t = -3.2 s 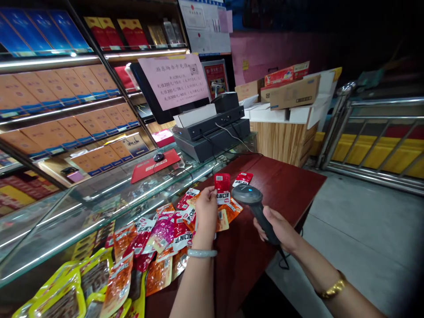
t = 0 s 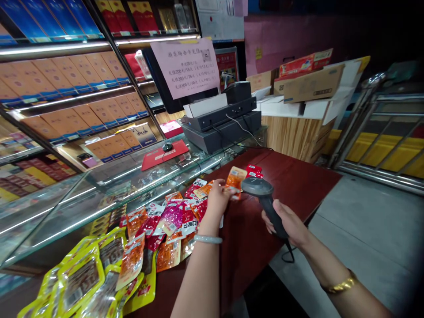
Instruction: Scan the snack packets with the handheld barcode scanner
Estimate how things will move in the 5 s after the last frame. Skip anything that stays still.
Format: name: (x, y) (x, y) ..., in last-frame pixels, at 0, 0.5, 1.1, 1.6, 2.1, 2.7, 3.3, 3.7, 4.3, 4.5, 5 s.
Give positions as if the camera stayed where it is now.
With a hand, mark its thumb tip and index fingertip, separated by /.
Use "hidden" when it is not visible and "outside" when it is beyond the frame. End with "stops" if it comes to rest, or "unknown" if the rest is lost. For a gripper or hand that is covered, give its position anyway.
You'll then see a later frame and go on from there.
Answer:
handheld barcode scanner: (265, 200) (266, 200) (255, 202) (248, 199) stops
orange snack packet: (233, 192) (245, 174) stops
orange snack packet: (206, 189) (206, 189) (213, 188) (217, 175) (235, 193) (235, 193) (235, 193) hidden hidden hidden hidden
red snack packet: hidden (216, 205) (216, 205) (216, 205) (216, 205) (209, 197) (222, 188) (232, 194) (232, 194) (232, 194) hidden
magenta snack packet: hidden (213, 218) (213, 218) (213, 218) (213, 218) (213, 218) (213, 218) (213, 218) (211, 197) (215, 196) (228, 191)
left hand: (233, 191)/(223, 180) (207, 193)/(199, 191) (207, 191)/(200, 193) (208, 180)/(204, 185) (220, 187)/(215, 184) (210, 196)/(201, 192) (215, 184)/(213, 179) (212, 208)/(206, 196) (207, 189)/(205, 192) (209, 185)/(210, 188) (217, 185)/(219, 183)
right hand: (273, 200)/(264, 211) (274, 200)/(258, 203) (262, 198)/(256, 208) (254, 196)/(241, 202) (256, 196)/(244, 203) (255, 197)/(243, 204) (254, 198)/(242, 204) (254, 198)/(243, 205) (254, 198)/(242, 204) (255, 198)/(243, 204) (257, 198)/(250, 211)

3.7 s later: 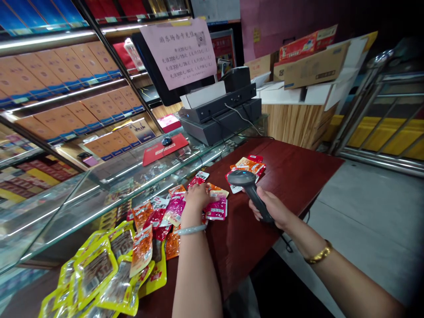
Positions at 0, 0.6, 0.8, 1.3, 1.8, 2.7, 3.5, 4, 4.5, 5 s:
handheld barcode scanner: (250, 190) (251, 190) (251, 191) (252, 189) (248, 189) (256, 189) (254, 199) (258, 195) (259, 196) (255, 194)
magenta snack packet: (216, 208) (213, 188) (218, 186) (231, 180) (257, 201) stops
red snack packet: (199, 180) (199, 180) (199, 180) (199, 180) (201, 178) (232, 163) (232, 180) (232, 180) (232, 180) hidden
orange snack packet: hidden hidden hidden hidden (216, 197) (216, 197) (215, 192) (235, 170) (233, 165) (233, 165)
orange snack packet: hidden hidden hidden hidden hidden hidden hidden (217, 196) (217, 195) (220, 188)
left hand: (214, 199)/(209, 188) (209, 180)/(207, 183) (210, 177)/(212, 180) (219, 176)/(220, 174) (201, 179)/(195, 181) (225, 155)/(227, 163) (205, 184)/(200, 182) (220, 180)/(215, 172) (211, 191)/(208, 184) (211, 184)/(207, 180)
right hand: (256, 186)/(246, 194) (257, 186)/(245, 193) (258, 187)/(245, 193) (259, 186)/(253, 200) (256, 187)/(253, 202) (265, 186)/(261, 201) (261, 197)/(260, 210) (266, 194)/(265, 207) (265, 194)/(265, 208) (263, 192)/(261, 205)

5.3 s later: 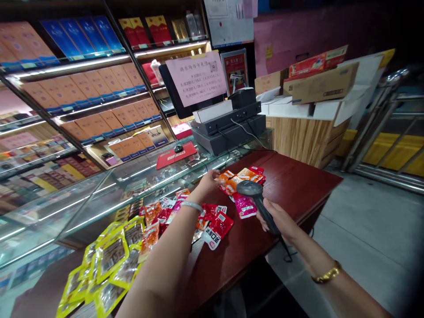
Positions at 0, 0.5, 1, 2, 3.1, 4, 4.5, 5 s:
handheld barcode scanner: (257, 200) (257, 198) (260, 198) (257, 221) (251, 216) (241, 219) (227, 218) (231, 217)
orange snack packet: (227, 182) (244, 177) (244, 177) (244, 177) hidden hidden hidden hidden
red snack packet: (217, 230) (217, 230) (217, 230) (223, 213) (234, 199) stops
red snack packet: (213, 212) (213, 212) (213, 212) hidden (225, 191) (236, 184) stops
magenta snack packet: hidden hidden hidden (188, 206) (188, 206) (194, 204) (194, 198) (206, 193)
left hand: (225, 185)/(219, 175) (244, 204)/(231, 178) unknown
right hand: (262, 198)/(261, 211) (264, 198)/(260, 209) (265, 198)/(265, 209) (265, 222)/(265, 236) (258, 214)/(260, 228) (246, 217)/(250, 231) (231, 217)/(233, 229) (235, 215)/(240, 228)

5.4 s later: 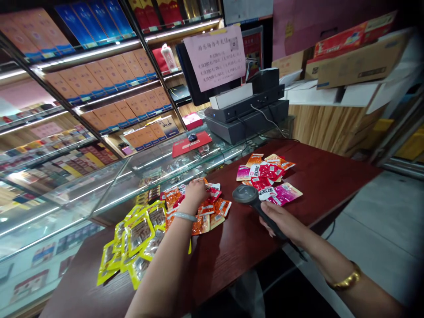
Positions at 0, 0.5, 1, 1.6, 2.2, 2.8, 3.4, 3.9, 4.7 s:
handheld barcode scanner: (255, 204) (252, 205) (259, 199) (263, 195) (260, 203) (261, 203) (247, 208) (244, 206) (251, 202)
red snack packet: (213, 190) (212, 192) (224, 186) (264, 171) (264, 171) (264, 171) hidden hidden hidden
orange snack packet: (223, 208) (223, 208) (223, 208) (223, 208) (225, 190) (237, 177) (252, 163) stops
orange snack packet: (201, 224) (201, 224) (201, 224) (201, 224) (201, 224) (204, 219) (206, 213) (215, 202) (257, 178)
left hand: (212, 194)/(206, 186) (212, 201)/(213, 189) (220, 181)/(218, 179) (233, 167)/(235, 163) (226, 187)/(223, 181) (238, 171)/(234, 168) (209, 218)/(195, 217) (212, 208)/(207, 204) (222, 200)/(210, 197)
right hand: (260, 203)/(264, 216) (256, 205)/(257, 216) (265, 197)/(264, 209) (271, 194)/(270, 206) (265, 201)/(266, 214) (267, 203)/(268, 216) (251, 208)/(255, 220) (249, 206)/(252, 219) (257, 200)/(252, 210)

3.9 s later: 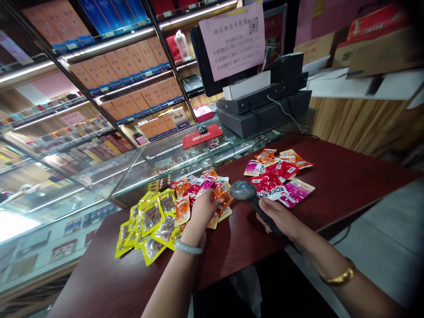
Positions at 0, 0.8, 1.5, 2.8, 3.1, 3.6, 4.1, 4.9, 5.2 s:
handheld barcode scanner: (253, 201) (261, 196) (261, 195) (268, 192) (272, 190) (268, 191) (267, 193) stops
orange snack packet: (223, 194) (268, 173) (268, 173) (268, 173) hidden hidden hidden hidden hidden
orange snack packet: (210, 175) (210, 175) (222, 174) (234, 167) (267, 163) (267, 163) (267, 163) hidden hidden
red snack packet: (224, 185) (224, 185) (224, 185) (224, 185) (224, 185) (235, 175) (242, 165) (264, 157) (264, 157)
left hand: (220, 200)/(215, 195) (230, 193)/(218, 189) (229, 174)/(216, 175) (233, 167)/(228, 168) (247, 168)/(240, 163) (236, 176)/(229, 171) (244, 161)/(237, 159) (228, 168)/(227, 170) (234, 166)/(234, 169)
right hand: (258, 200)/(261, 213) (267, 195)/(261, 205) (266, 194)/(263, 206) (275, 191)/(269, 203) (279, 189)/(274, 203) (275, 191)/(272, 206) (274, 192)/(270, 204) stops

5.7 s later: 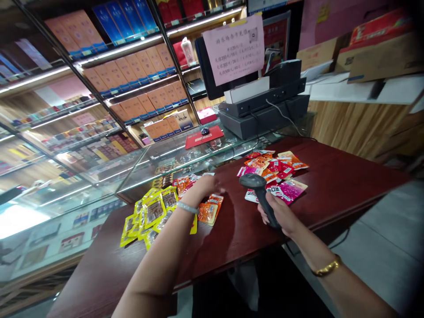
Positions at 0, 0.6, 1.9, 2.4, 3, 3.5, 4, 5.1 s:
handheld barcode scanner: (260, 193) (259, 193) (259, 193) (259, 193) (260, 192) (260, 193) (259, 192) (252, 187)
orange snack packet: (210, 210) (217, 200) (260, 170) stops
orange snack packet: hidden (219, 212) (216, 205) (231, 186) (239, 184) stops
red snack packet: hidden (205, 180) (205, 180) (207, 179) (208, 178) (214, 180) (218, 175) (227, 175)
left hand: (224, 192)/(220, 188) (220, 198)/(218, 195) (218, 201)/(215, 198) (226, 182)/(226, 181) (213, 186)/(205, 181) (214, 178)/(211, 172) (216, 172)/(212, 168) (225, 171)/(223, 172)
right hand: (265, 192)/(261, 203) (265, 193)/(263, 205) (265, 193)/(260, 204) (265, 192)/(263, 205) (267, 193)/(264, 206) (266, 193)/(263, 206) (265, 192)/(263, 206) (257, 187)/(254, 200)

